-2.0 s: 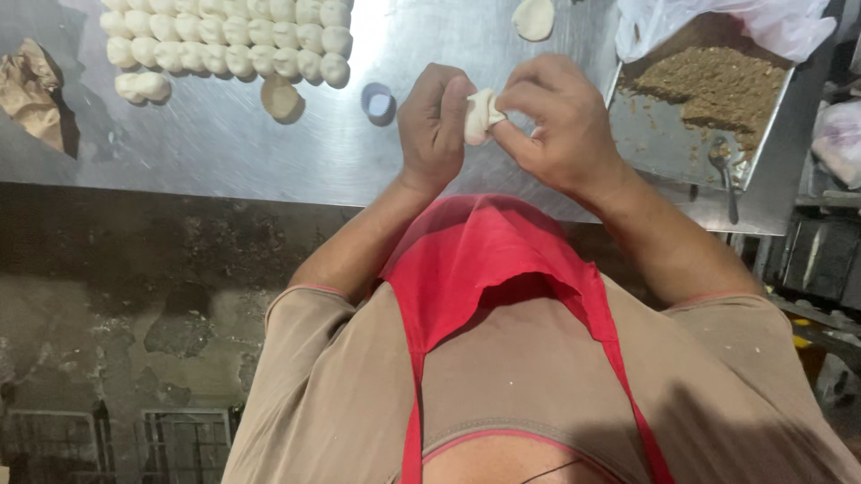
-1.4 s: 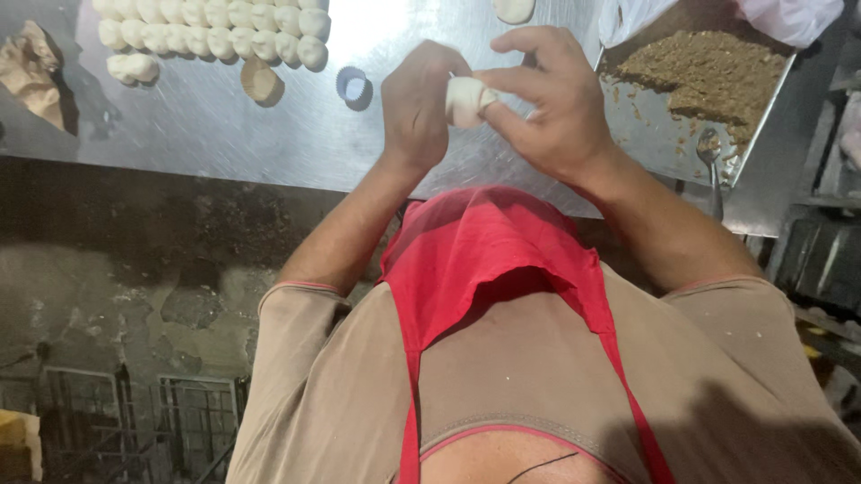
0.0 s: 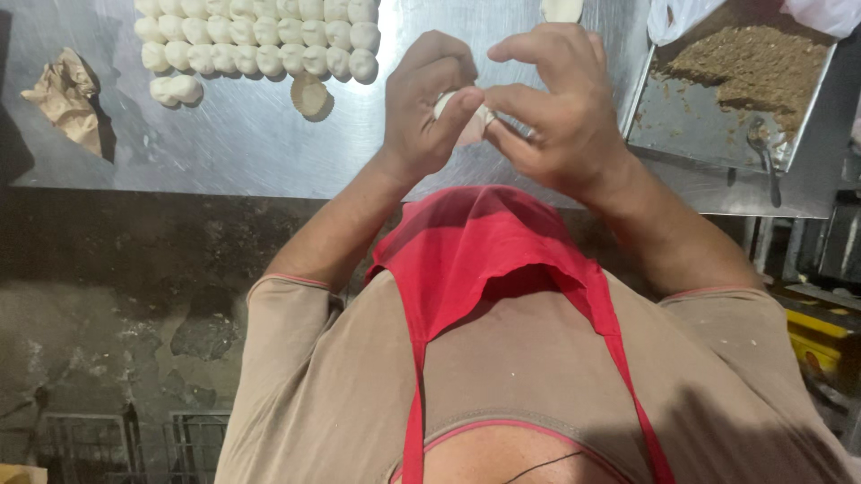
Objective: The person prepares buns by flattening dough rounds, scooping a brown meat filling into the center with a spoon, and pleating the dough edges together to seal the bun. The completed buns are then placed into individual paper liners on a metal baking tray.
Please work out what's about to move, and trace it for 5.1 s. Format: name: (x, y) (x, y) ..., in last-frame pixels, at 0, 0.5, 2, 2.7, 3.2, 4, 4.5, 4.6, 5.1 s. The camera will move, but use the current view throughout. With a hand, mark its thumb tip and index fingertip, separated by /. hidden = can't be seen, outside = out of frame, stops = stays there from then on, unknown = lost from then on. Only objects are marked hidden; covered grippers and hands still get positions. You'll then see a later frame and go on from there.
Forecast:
pleated white bun: (465, 118) (464, 114) (434, 122) (425, 66) (427, 61) (472, 99) (479, 138) (476, 141) (471, 141)
stack of white paper liners: (348, 93) (348, 93) (348, 93) (348, 93) (348, 93) (399, 91) (427, 53) stops
left hand: (478, 93)/(467, 92) (466, 116)/(457, 86) (456, 158)/(420, 105) (350, 145)/(343, 133) (357, 117)/(372, 112) (407, 69)/(423, 59) (466, 95)/(468, 76) (468, 109)/(475, 97) (456, 107)/(484, 109)
right hand: (496, 122)/(495, 103) (494, 118)/(500, 107) (442, 122)/(442, 107) (442, 65)/(437, 54) (441, 51)/(440, 43) (485, 102)/(483, 97) (486, 130)/(478, 115) (486, 140)/(476, 130) (477, 137)/(466, 124)

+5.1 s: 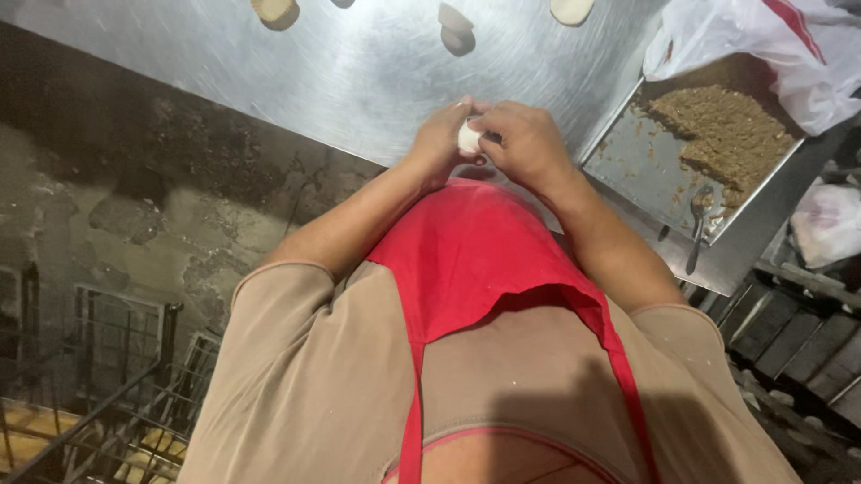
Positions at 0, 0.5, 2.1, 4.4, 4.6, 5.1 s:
pleated white bun: (470, 137) (503, 93) hidden hidden hidden hidden
white dough round for a filled bun: (572, 9) (572, 9) (572, 9) (577, 118) (585, 127) (616, 134)
metal spoon: (698, 223) (698, 223) hidden (728, 182) stops
left hand: (466, 94)/(492, 107) (507, 46)/(525, 66) outside (551, 127)/(554, 101) (562, 130)/(566, 115) (593, 128)/(592, 122)
right hand: (479, 138)/(474, 121) (508, 92)/(507, 77) outside (694, 188)/(692, 180) (682, 190)/(682, 180) (674, 187)/(675, 175)

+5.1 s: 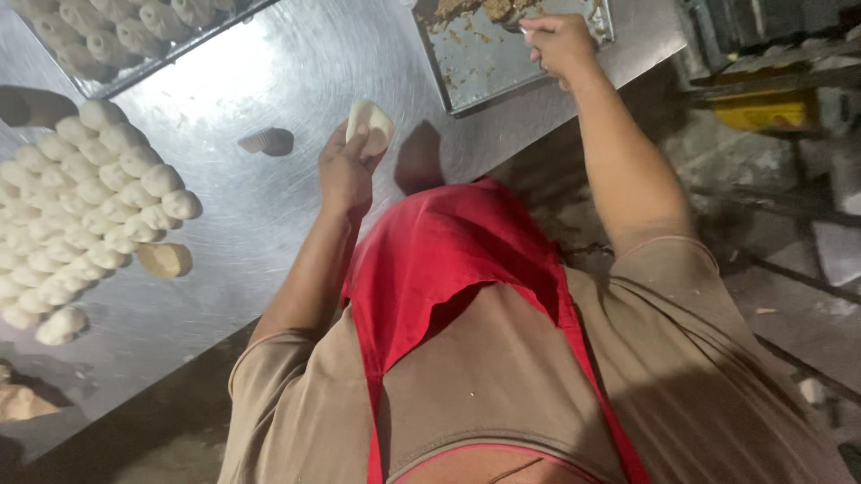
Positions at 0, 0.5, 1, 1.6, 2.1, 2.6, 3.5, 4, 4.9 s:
white dough round for a filled bun: (369, 128) (431, 67) (423, 79) (417, 97) (379, 149) (349, 173) (311, 184) (290, 196) (285, 177)
metal spoon: (519, 27) (475, 63) (457, 79) (491, 151) stops
left hand: (364, 128)/(369, 115) (402, 53)/(432, 51) (438, 77)/(432, 64) (418, 106)/(410, 71) (376, 152)/(373, 110) (349, 173)/(348, 136) (321, 185)/(298, 161) (305, 191)/(236, 163) (302, 174)/(239, 138)
right hand: (534, 36)/(527, 22) (506, 70)/(494, 59) (510, 82)/(496, 70) (508, 83)/(511, 48) (418, 165)/(401, 129) (384, 174)/(377, 156) (345, 172)/(330, 159) (324, 188)/(299, 186) (311, 178)/(284, 168)

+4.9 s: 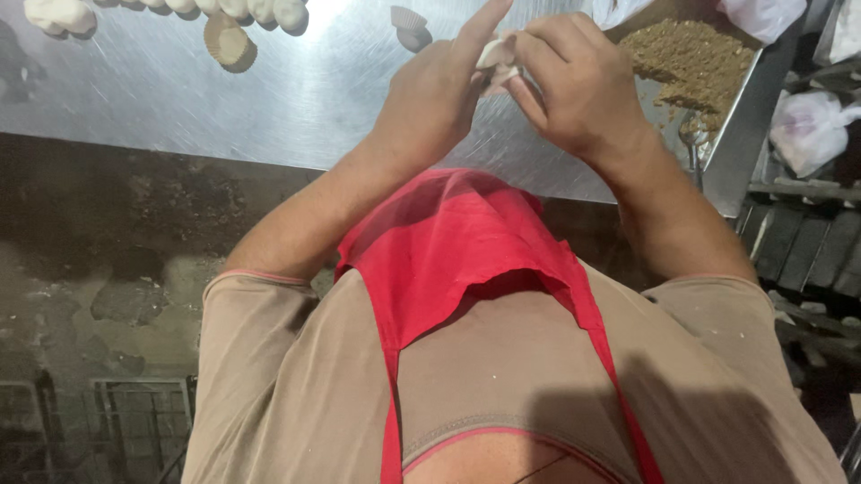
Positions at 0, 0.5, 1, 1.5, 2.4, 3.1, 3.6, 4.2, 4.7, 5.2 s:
white dough round for a filled bun: (496, 63) (493, 74) (485, 82) (485, 58) (461, 79) (440, 95) (445, 84) (448, 103) (459, 84) (437, 96)
left hand: (481, 77)/(498, 1) (483, 74)/(485, 10) (477, 80)/(478, 16) (457, 54)/(457, 28) (435, 25)/(456, 53) (413, 87)/(423, 65) (402, 98)/(436, 64) (444, 87)/(441, 72) (454, 115)/(452, 34) (459, 79)/(435, 73)
right hand: (519, 80)/(523, 52) (519, 82)/(514, 64) (507, 87)/(507, 77) (500, 63)/(497, 55) (479, 88)/(479, 69) (474, 95)/(465, 69) (479, 88)/(467, 65) (475, 108)/(474, 94) (478, 95)/(474, 80) (468, 104)/(474, 65)

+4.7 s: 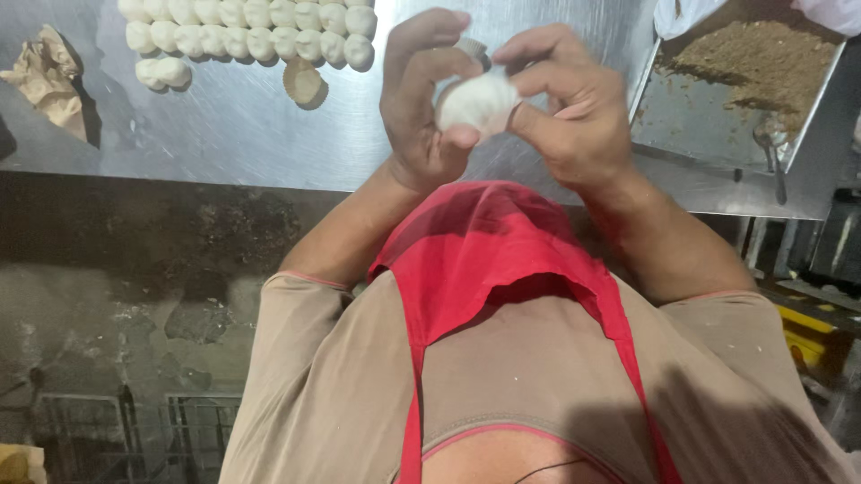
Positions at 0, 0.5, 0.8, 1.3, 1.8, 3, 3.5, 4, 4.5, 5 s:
white dough round for a filled bun: (478, 105) (459, 116) (473, 90) (457, 111) (439, 107) (511, 120) (458, 86) (503, 113) (478, 104) (498, 78)
stack of white paper liners: (471, 50) (471, 50) (471, 50) (471, 50) (471, 50) (456, 89) (448, 91) (485, 116) (457, 105) (397, 37)
left hand: (470, 135)/(470, 60) (477, 100)/(457, 95) (441, 139)/(439, 62) (458, 106)/(447, 80) (451, 104)/(420, 97) (437, 108)/(435, 96) (387, 142)/(388, 135) (476, 83)/(504, 91) (454, 65)/(484, 77) (468, 52)/(491, 60)
right hand: (498, 113)/(493, 99) (488, 122)/(492, 86) (483, 102)/(490, 87) (476, 113)/(475, 95) (449, 119)/(441, 90) (527, 124)/(525, 109) (466, 82)/(463, 71) (511, 112)/(511, 106) (492, 107)/(485, 88) (505, 80)/(499, 62)

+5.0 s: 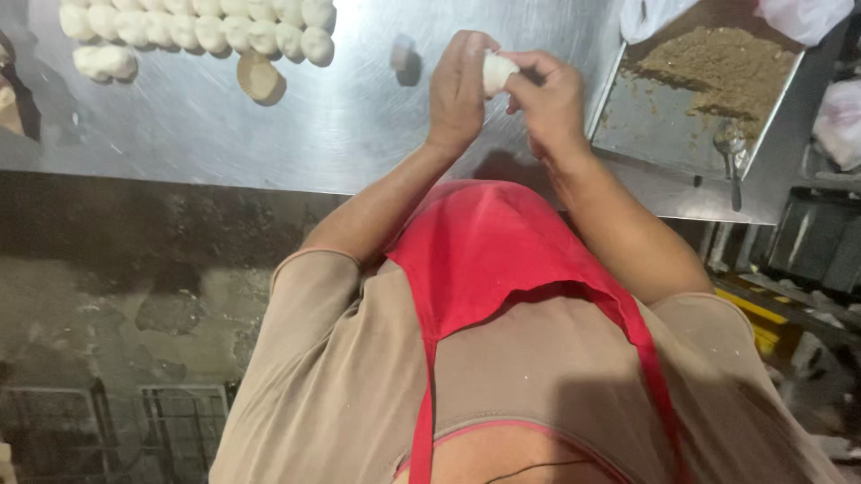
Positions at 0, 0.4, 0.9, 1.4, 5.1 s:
white dough round for a filled bun: (496, 74) (478, 104) (480, 109) (525, 45) hidden
left hand: (469, 46)/(489, 56) (457, 69)/(482, 82) (467, 77)/(486, 81) (513, 9)/(538, 6) unknown
right hand: (504, 76)/(498, 58) (491, 98)/(485, 87) (494, 105)/(486, 93) (553, 60)/outside (593, 36)/outside

